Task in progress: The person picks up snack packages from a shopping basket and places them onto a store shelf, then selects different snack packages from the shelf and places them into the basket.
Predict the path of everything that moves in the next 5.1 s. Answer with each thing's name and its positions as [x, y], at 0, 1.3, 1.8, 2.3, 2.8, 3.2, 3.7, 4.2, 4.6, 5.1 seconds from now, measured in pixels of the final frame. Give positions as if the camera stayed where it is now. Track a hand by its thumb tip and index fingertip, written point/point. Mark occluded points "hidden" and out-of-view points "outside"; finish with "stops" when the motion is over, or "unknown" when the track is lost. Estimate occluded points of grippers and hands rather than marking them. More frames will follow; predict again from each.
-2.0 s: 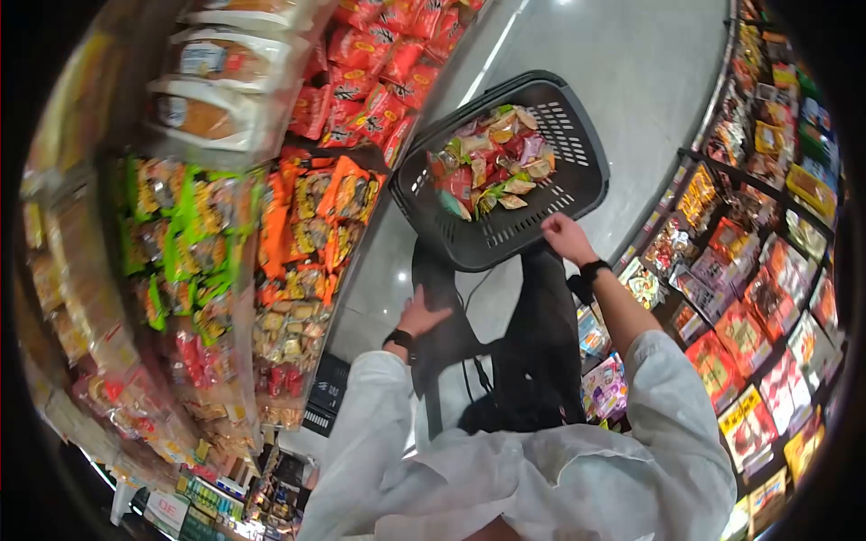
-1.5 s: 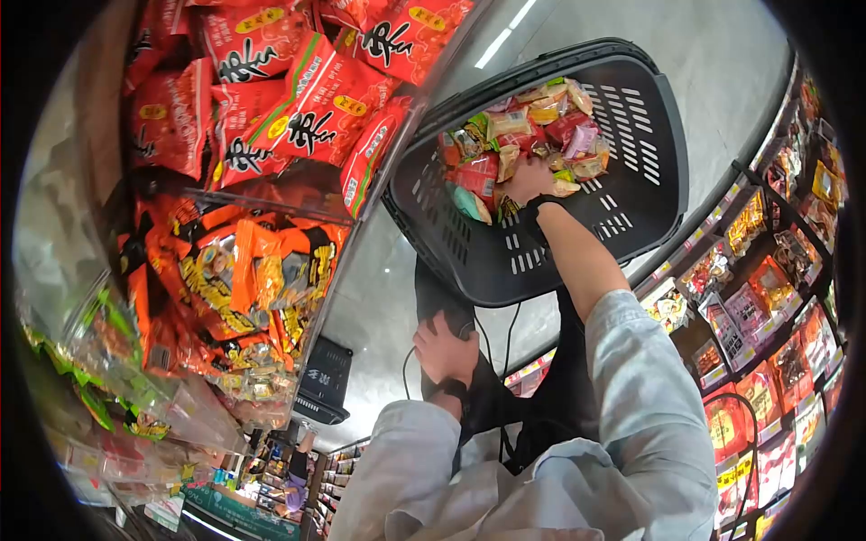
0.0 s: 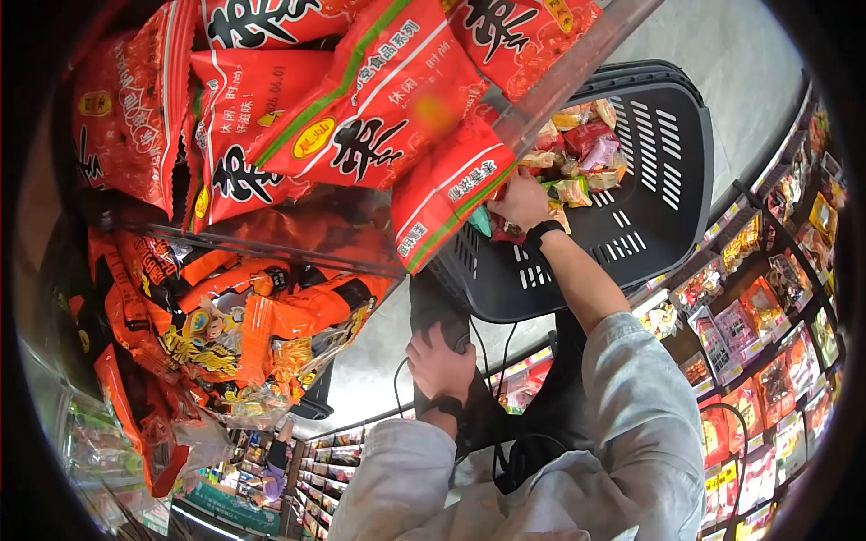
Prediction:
yellow cake in clear and white wrapper: hidden hidden [605, 201] outside outside outside [355, 531] [331, 500] [264, 491] [198, 449]
round pastry in bright red wrapper: hidden [565, 143] [654, 261] outside outside outside outside outside outside outside
small dark red snack packet: hidden [561, 194] [644, 336] outside outside outside outside outside outside outside
left hand: [462, 346]/[437, 323] [457, 348]/[431, 325] [448, 341]/[421, 318] outside outside outside outside [333, 527]/[323, 522] [268, 521]/[258, 517] [207, 489]/[186, 481]
right hand: [492, 204]/[509, 168] [566, 153]/[570, 144] [660, 287]/[638, 244] outside outside outside outside outside outside outside

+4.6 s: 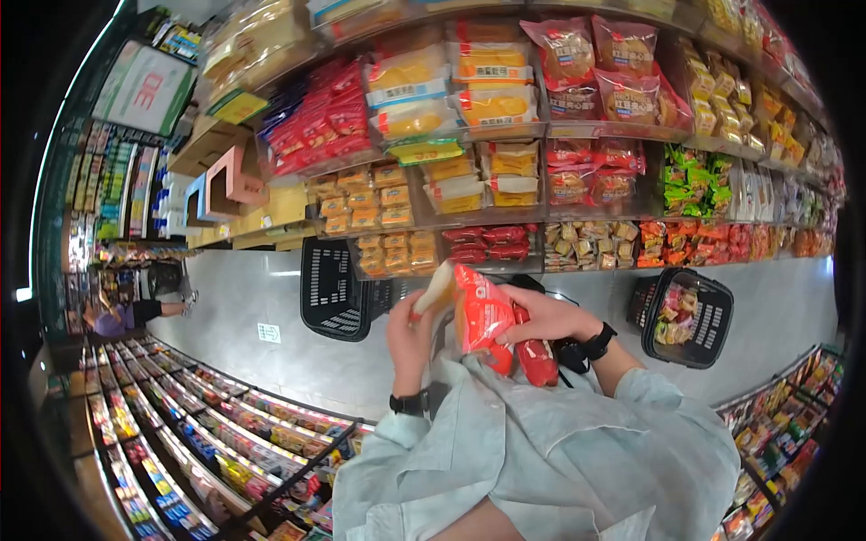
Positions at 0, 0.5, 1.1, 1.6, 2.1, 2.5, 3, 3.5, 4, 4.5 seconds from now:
yellow cake in clear and white wrapper: [436, 289] [478, 192] [458, 196] stops
round pastry in bright red wrapper: [480, 312] [561, 285] [501, 330] [495, 366] [509, 441] [533, 423] [565, 258] [634, 194] [627, 190] [627, 190]
small dark red snack packet: [534, 354] [558, 346] [477, 390] [498, 443] [516, 498] [518, 480] [567, 419] [585, 417] [639, 401] [602, 400]
left hand: [433, 311]/[423, 293] [492, 205]/[492, 173] [464, 294]/[484, 272] [478, 364]/[480, 331] [495, 456]/[506, 409] [513, 429]/[520, 399] [559, 279]/[561, 236] [622, 200]/[637, 174] [632, 369]/[655, 338] [598, 388]/[594, 379]
right hand: [500, 343]/[481, 305] [555, 313]/[573, 267] [481, 360]/[521, 331] [509, 415]/[530, 389] [535, 466]/[520, 443] [527, 462]/[566, 430] [578, 396]/[599, 372] [611, 399]/[623, 388] [666, 403]/[661, 392] [619, 420]/[629, 400]

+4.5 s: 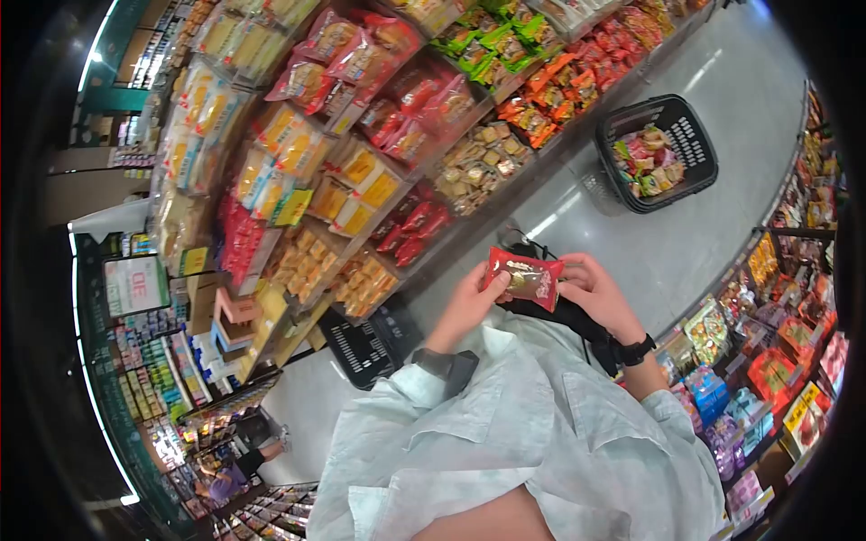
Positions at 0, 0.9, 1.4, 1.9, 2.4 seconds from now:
small dark red snack packet: [524, 279] [387, 246] hidden hidden hidden
left hand: [501, 270]/[505, 267] [388, 252]/[388, 254] [379, 236]/[378, 243] [379, 245]/[381, 250] [449, 259]/[451, 260]
right hand: [561, 285]/[560, 260] [618, 342]/[615, 346] [578, 344]/[579, 343] [583, 355]/[581, 356] [601, 346]/[598, 346]

